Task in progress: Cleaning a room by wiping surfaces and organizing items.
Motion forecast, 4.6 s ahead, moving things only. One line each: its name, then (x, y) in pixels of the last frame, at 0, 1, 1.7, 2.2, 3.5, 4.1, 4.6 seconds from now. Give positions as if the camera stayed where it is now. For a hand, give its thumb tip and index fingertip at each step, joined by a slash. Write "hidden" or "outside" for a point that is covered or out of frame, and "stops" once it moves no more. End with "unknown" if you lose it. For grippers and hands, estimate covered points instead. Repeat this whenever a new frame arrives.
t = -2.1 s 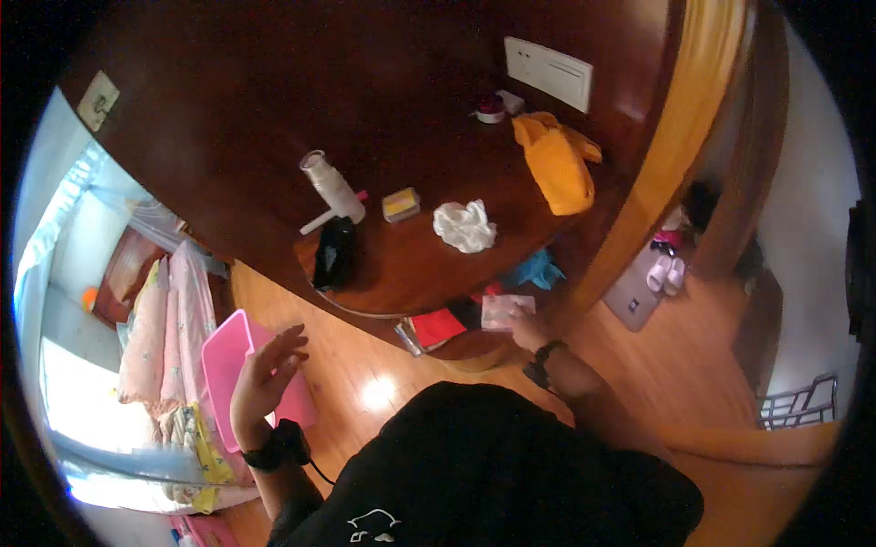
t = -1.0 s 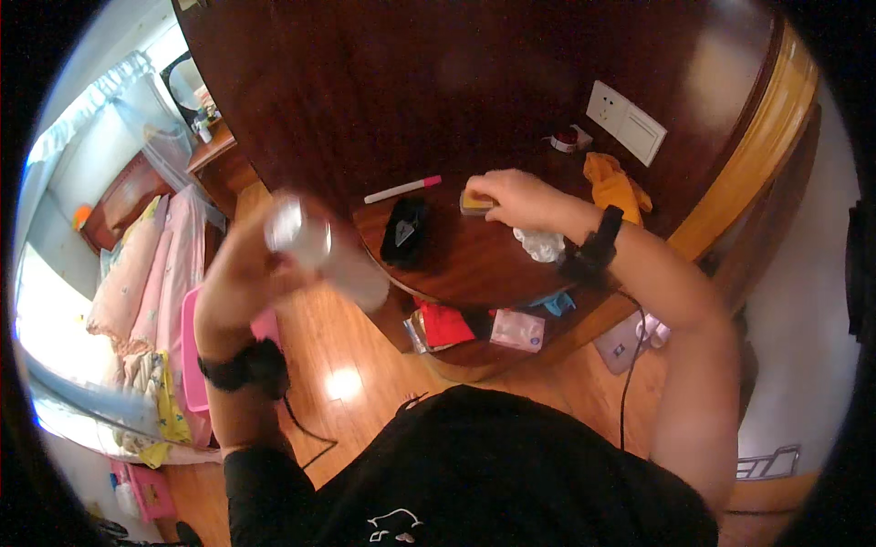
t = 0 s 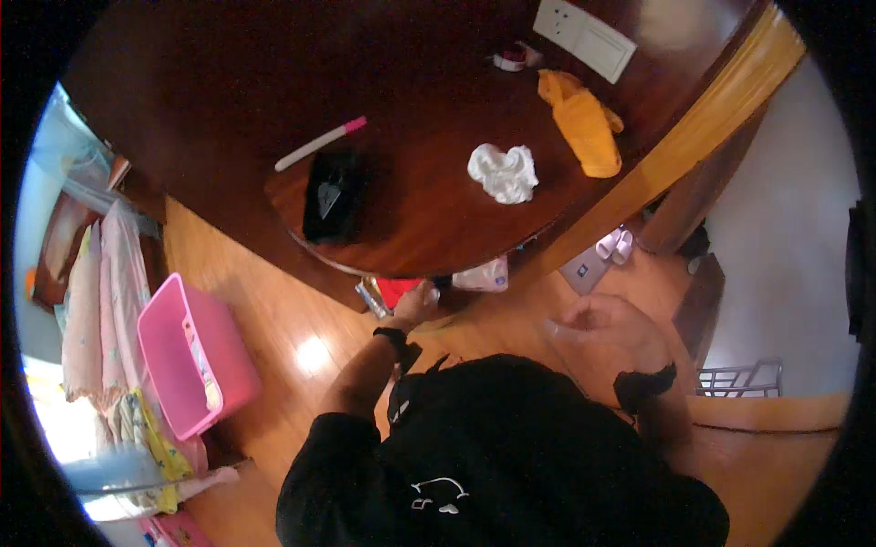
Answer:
small clear box with yellow contents: (565, 332) (385, 343) (326, 388) (367, 375) hidden hidden hidden
cream jar with red lid: (509, 57) (509, 57) (497, 63) (542, 152) (378, 404) (346, 395) (343, 385)
white charger block: (530, 53) (530, 53) (505, 80) (470, 121) (351, 373) (319, 369) (317, 360)
left hand: (432, 304)/(425, 289) (377, 348)/(389, 297) (321, 384)/(328, 361) (348, 360)/(378, 345) (301, 359)/(376, 346) (275, 356)/(329, 339) (274, 347)/(328, 330)
right hand: (573, 345)/(562, 324) (437, 235)/(433, 201) (490, 83)/(502, 60) (553, 217)/(508, 132) (482, 74)/(463, 75) (498, 89)/(490, 82) (468, 108)/(466, 100)

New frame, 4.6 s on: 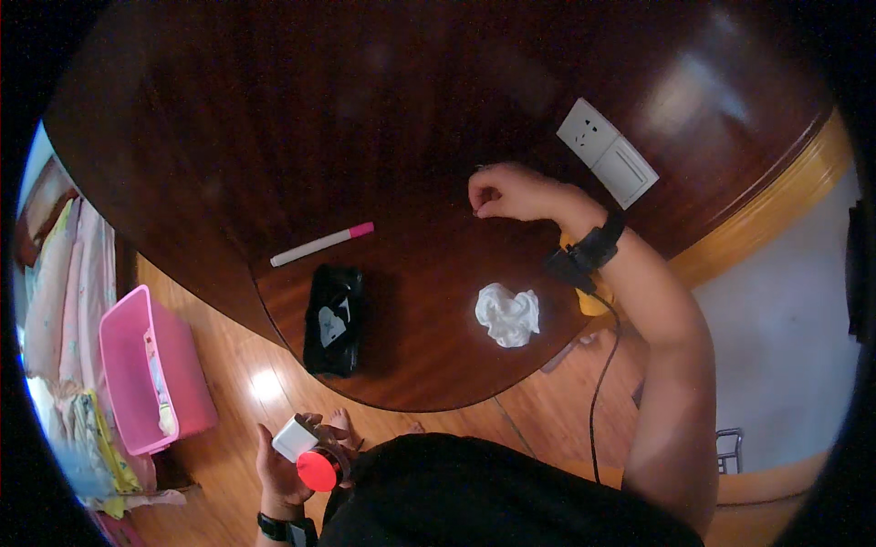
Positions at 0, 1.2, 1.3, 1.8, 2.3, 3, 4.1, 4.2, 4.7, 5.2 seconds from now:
cream jar with red lid: (320, 468) (321, 468) (322, 468) (323, 479) (353, 502) (313, 518) (121, 480) (118, 480) (105, 466) (85, 364)
white charger block: (294, 438) (297, 439) (297, 439) (298, 445) (319, 459) (285, 475) (121, 457) (119, 458) (112, 452) (95, 361)
white pen with pink cap: (322, 243) (322, 243) (322, 243) (322, 243) (322, 243) (322, 243) (333, 242) (329, 243) (206, 278) (162, 331)
tiny dark clip: (475, 213) (479, 237) (479, 238) (510, 248) (596, 363) hidden hidden hidden hidden hidden
left hand: (253, 420)/(308, 413) (255, 420)/(314, 416) (255, 420)/(315, 416) (255, 429)/(320, 425) (271, 433)/(340, 431) (240, 454)/(306, 448) (107, 449)/(125, 438) (104, 450)/(123, 438) (101, 446)/(119, 431) (87, 361)/(106, 346)
right hand: (480, 215)/(480, 206) (488, 237)/(488, 226) (486, 240)/(486, 230) (521, 260)/(523, 252) (603, 363)/(610, 382) (448, 464)/(436, 468) (363, 232)/(360, 220) (352, 235)/(350, 222) (234, 272)/(238, 268) (165, 330)/(161, 325)

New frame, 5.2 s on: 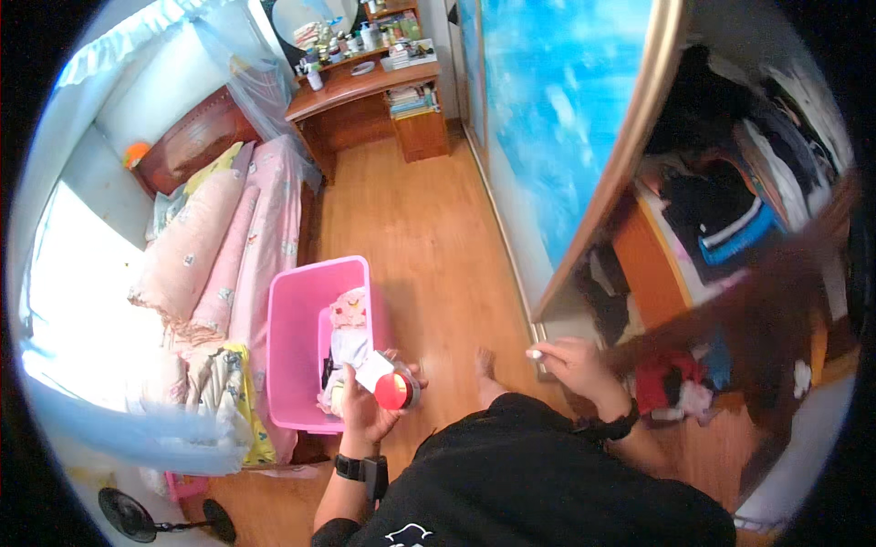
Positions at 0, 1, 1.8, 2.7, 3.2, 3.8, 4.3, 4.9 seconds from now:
cream jar with red lid: (396, 390) (309, 142) (342, 78) (354, 62) (375, 67) (401, 55) (397, 42) (393, 42)
white charger block: (374, 369) (298, 130) (334, 71) (346, 58) (367, 63) (391, 54) (386, 49) (383, 44)
white pen with pink cap: (534, 354) (421, 92) (431, 37) hidden hidden hidden hidden hidden
left hand: (340, 361)/(392, 350) (283, 129)/(308, 123) (322, 70)/(340, 69) (337, 56)/(352, 57) (357, 61)/(371, 63) (382, 51)/(397, 54) (376, 47)/(391, 48) (373, 43)/(388, 42)
right hand: (544, 354)/(537, 347) (425, 92)/(425, 91) (434, 35)/(436, 35) (425, 62)/(426, 63) (418, 65)/(418, 65) (400, 47)/(397, 46) (397, 38)/(393, 35) (390, 34)/(388, 36)

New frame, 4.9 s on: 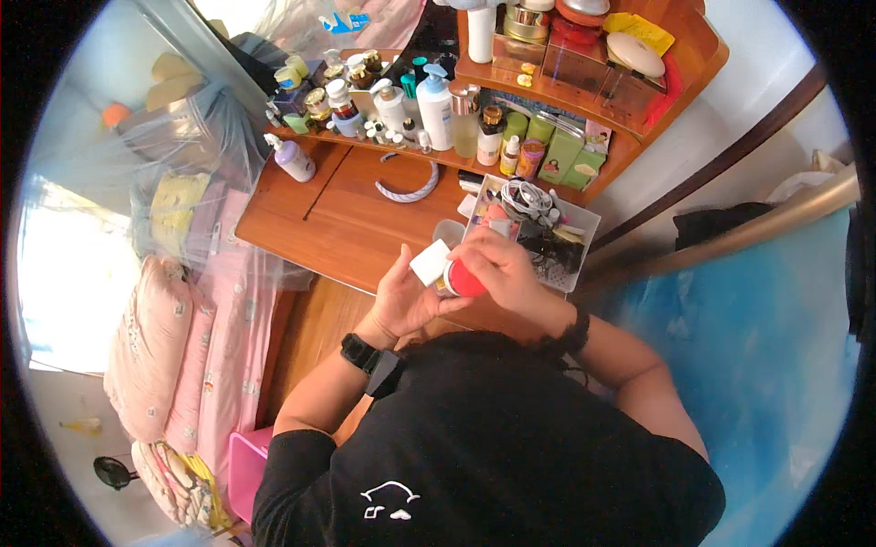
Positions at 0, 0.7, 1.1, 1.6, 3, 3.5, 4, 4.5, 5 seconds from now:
small clear box with yellow contents: (443, 287) (437, 271) (435, 269) (433, 267) (431, 296) (427, 282) (455, 285) hidden hidden
cream jar with red lid: (464, 276) (463, 255) (458, 265) (468, 227) (641, 32) stops
white charger block: (431, 263) (425, 247) (427, 255) (415, 250) (479, 277) (476, 233) stops
left hand: (402, 241)/(455, 243) (396, 229)/(445, 227) (401, 236)/(449, 238) (381, 232)/(434, 233) (428, 280)/(447, 281) (423, 282)/(431, 265) (449, 285)/(450, 255) (403, 296)/(415, 287) (340, 349)/(354, 336)
right hand: (462, 261)/(455, 257) (459, 269)/(454, 226) (462, 258)/(454, 241) (467, 244)/(471, 195) (488, 294)/(479, 265) (489, 241)/(476, 229) (463, 294)/(454, 276) (533, 261)/(531, 258) (521, 262)/(526, 256)

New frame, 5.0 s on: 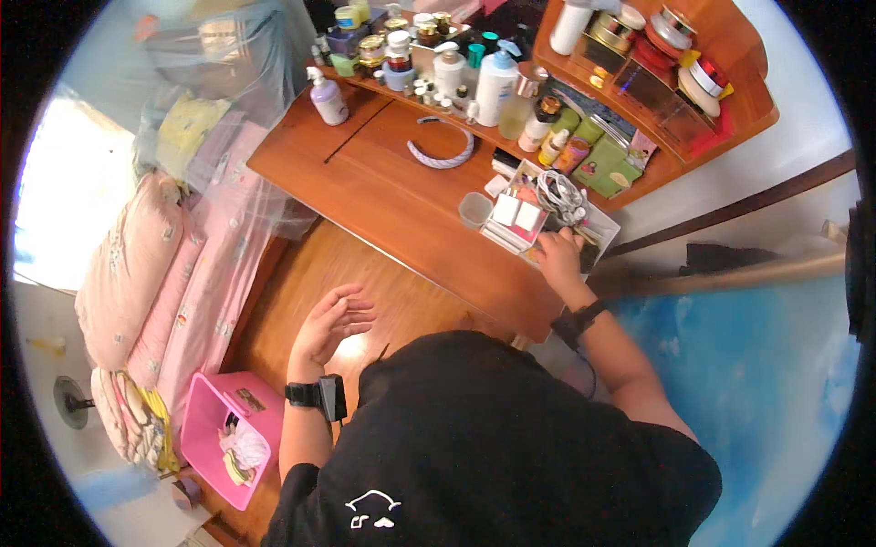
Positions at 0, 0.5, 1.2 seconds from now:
left hand: (344, 300)/(359, 289) (231, 441)/(236, 425) (273, 518)/(280, 510)
right hand: (536, 251)/(542, 246) (551, 238)/(556, 233) (496, 237)/(510, 228)

